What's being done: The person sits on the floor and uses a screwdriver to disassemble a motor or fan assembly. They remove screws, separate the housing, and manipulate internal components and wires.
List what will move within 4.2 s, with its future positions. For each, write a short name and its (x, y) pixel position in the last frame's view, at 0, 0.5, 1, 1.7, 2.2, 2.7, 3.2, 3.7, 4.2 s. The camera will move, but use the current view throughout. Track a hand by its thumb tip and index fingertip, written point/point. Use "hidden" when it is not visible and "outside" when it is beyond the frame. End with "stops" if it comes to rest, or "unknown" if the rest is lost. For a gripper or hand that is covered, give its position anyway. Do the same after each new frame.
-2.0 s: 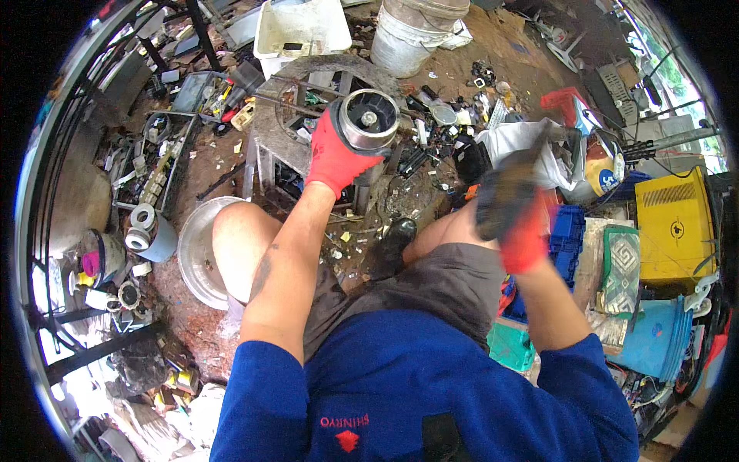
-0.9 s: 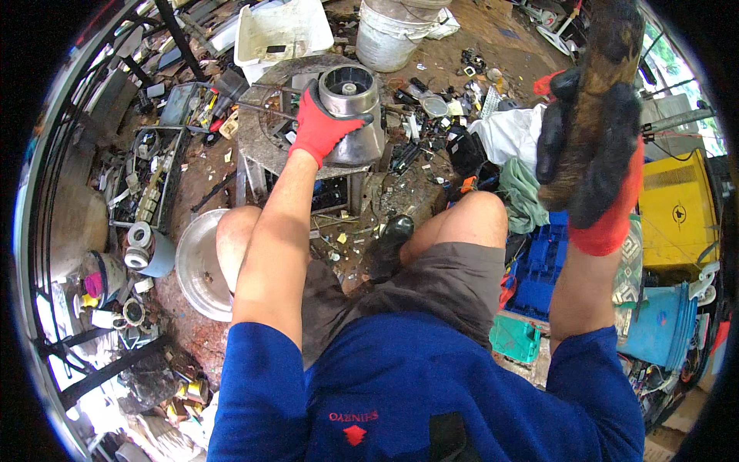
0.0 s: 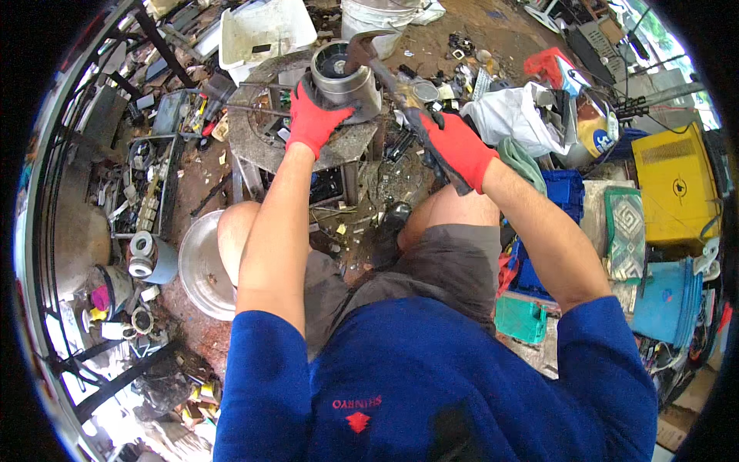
steel blender motor base: (344, 83) (354, 86) (334, 72) (336, 93) (326, 100) (313, 97) (331, 138) (330, 140) (336, 136)
claw hammer: (398, 92) (539, 39) (379, 86) (425, 103) (412, 114) (422, 117) (399, 123) (387, 121) (385, 124)
left hand: (357, 120)/(310, 83) (366, 109)/(314, 77) (347, 98)/(299, 72) (297, 112)/(296, 103) (330, 88)/(316, 58) (304, 157)/(302, 130) (336, 213)/(349, 189) (330, 220)/(342, 194) (324, 201)/(288, 137)
right hand: (417, 128)/(428, 130) (514, 35)/(487, 23) (396, 106)/(408, 115) (407, 141)/(405, 136) (393, 145)/(388, 142) (406, 148)/(402, 147) (393, 167)/(396, 159) (375, 168)/(378, 153) (375, 159)/(375, 152)

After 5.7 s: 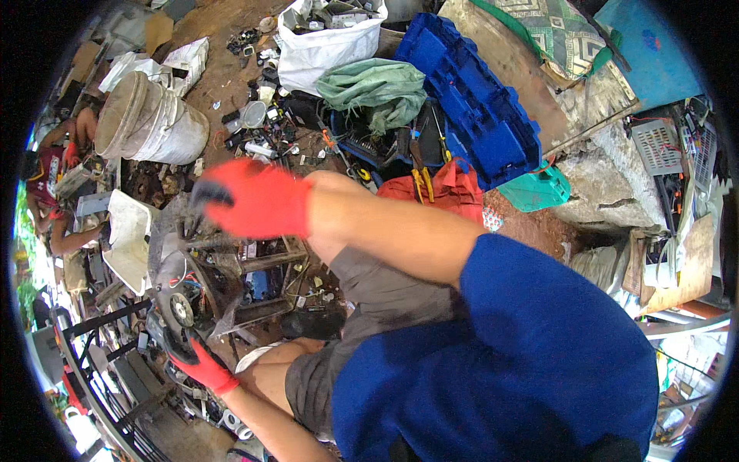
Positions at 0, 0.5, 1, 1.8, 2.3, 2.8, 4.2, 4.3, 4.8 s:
left hand: (190, 337)/(169, 339) (177, 371)/(160, 374) (183, 376)/(165, 375) (182, 377)/(170, 371) (184, 376)/(166, 376) (185, 370)/(173, 373) (196, 342)/(181, 341) (194, 340)/(179, 339) (190, 346)/(179, 342)
right hand: (207, 212)/(208, 189) (414, 182)/(421, 166) (366, 150)/(364, 147) (401, 212)/(395, 200) (404, 215)/(395, 204) (405, 224)/(397, 206) (313, 309)/(303, 296) (315, 311)/(305, 297) (315, 319)/(306, 306)

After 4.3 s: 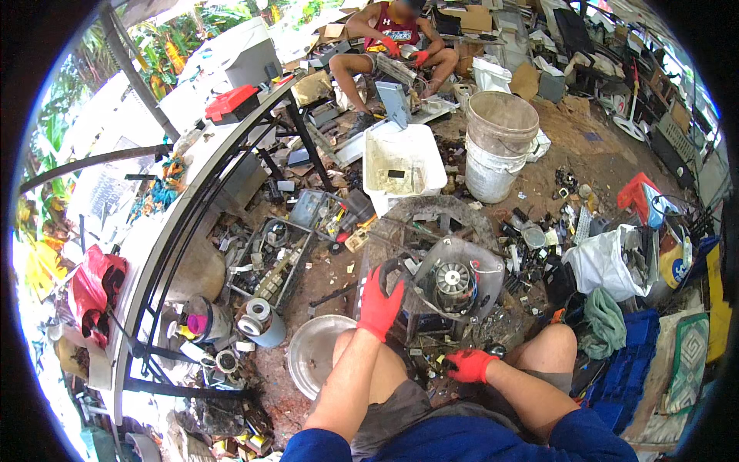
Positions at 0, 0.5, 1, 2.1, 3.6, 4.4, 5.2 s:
left hand: (400, 283)/(390, 265) (385, 278)/(380, 263) (394, 282)/(391, 271) (407, 285)/(394, 277) (406, 283)/(396, 276) (402, 288)/(391, 276) (397, 288)/(390, 274)
right hand: (447, 375)/(447, 360) (443, 379)/(443, 365) (446, 379)/(445, 362) (445, 377)/(449, 366) (551, 284)/(556, 268) (539, 292)/(545, 276) (537, 255)/(536, 241)

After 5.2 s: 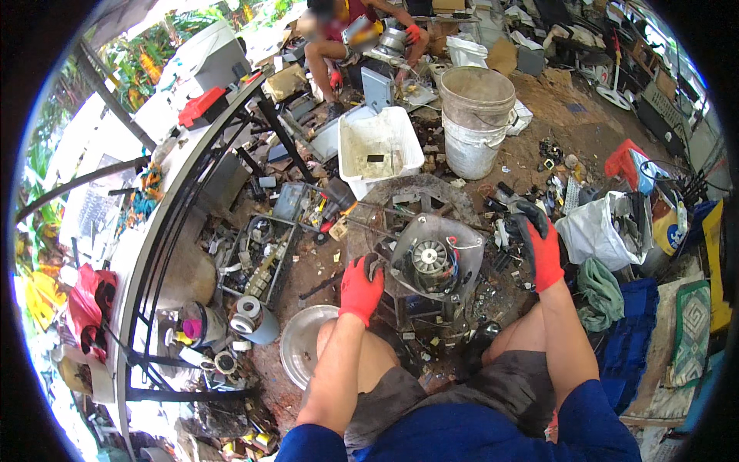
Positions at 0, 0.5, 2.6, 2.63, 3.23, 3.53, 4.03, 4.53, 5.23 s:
left hand: (380, 270)/(372, 257) (378, 267)/(374, 254) (373, 271)/(369, 257) (372, 270)/(369, 256) (376, 270)/(372, 257) (375, 270)/(372, 257) (374, 270)/(372, 256) (371, 266)/(365, 254) (330, 252)/(326, 242)
right hand: (523, 227)/(521, 212) (495, 239)/(496, 224) (488, 246)/(488, 229) (488, 245)/(488, 229) (487, 243)/(489, 229) (488, 244)/(489, 228) (491, 244)/(489, 228) (492, 240)/(499, 224) (597, 304)/(627, 299)

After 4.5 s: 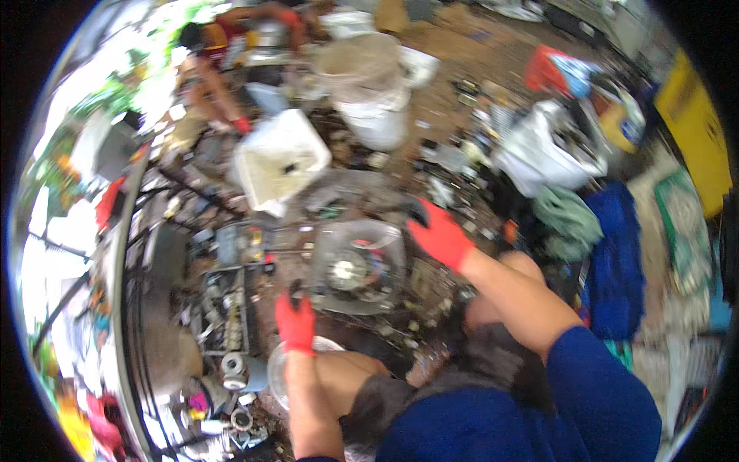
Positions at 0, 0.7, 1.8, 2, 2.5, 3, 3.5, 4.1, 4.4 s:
green cloth: (566, 222) (566, 222) (584, 391) (561, 400) (571, 394) stops
black tool pouch with blue trim: hidden (586, 274) (586, 274) (586, 274) (586, 274) (557, 252) (549, 253) stops
left hand: (307, 295)/(298, 285) (264, 299)/(259, 289) (258, 293)/(244, 286) (259, 314)/(236, 302) (607, 210)/(591, 193) (536, 239)/(522, 208) (530, 238)/(523, 219) (537, 266)/(528, 237) (537, 263)/(529, 243)
right hand: (412, 222)/(415, 198) (566, 232)/(598, 213) (606, 391)/(611, 376) (573, 413)/(576, 403) (544, 303)/(562, 290) (541, 307)/(560, 296) (566, 283)/(588, 279) (549, 274)/(571, 270) (551, 282)/(572, 279)

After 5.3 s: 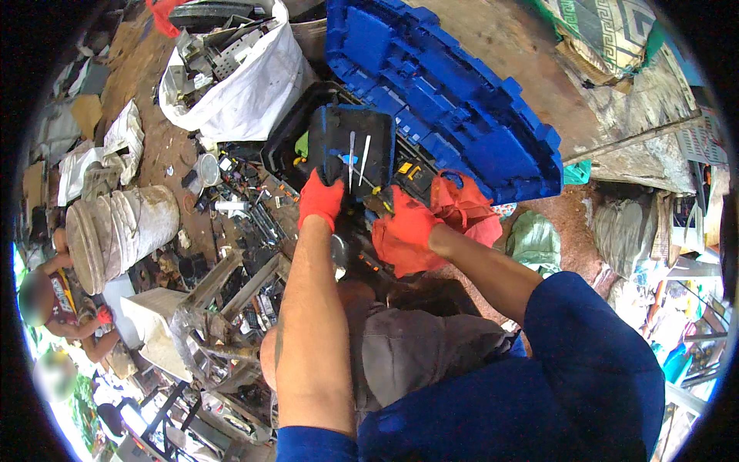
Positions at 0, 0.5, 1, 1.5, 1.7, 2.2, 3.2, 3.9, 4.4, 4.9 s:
black tool pouch with blue trim: (351, 148) (350, 162) (444, 196) (518, 230) (539, 266) (516, 217) hidden hidden hidden hidden
yellow-handled pliers: (381, 204) (381, 186) (517, 229) hidden hidden hidden hidden hidden hidden hidden
yellow and black screwdriver: (372, 187) (370, 128) (485, 132) (586, 235) (566, 241) hidden hidden hidden hidden hidden
blue electric screwdriver: hidden hidden hidden hidden hidden hidden (106, 381) (115, 411) outside (181, 456)
left hand: (338, 177)/(323, 168) (313, 183)/(305, 174) (407, 235)/(387, 199) (544, 329)/(540, 308) (546, 334)/(538, 317) (535, 316)/(530, 289) (116, 382)/(119, 386) (125, 411)/(121, 413) outside (225, 438)/(202, 432)
right hand: (387, 217)/(395, 186) (359, 151)/(362, 136) (502, 196)/(503, 139) (589, 267)/(595, 240) (582, 272)/(584, 246) (525, 240)/(531, 221) (210, 393)/(185, 379) (218, 383)/(190, 378) outside (194, 455)/(155, 455)

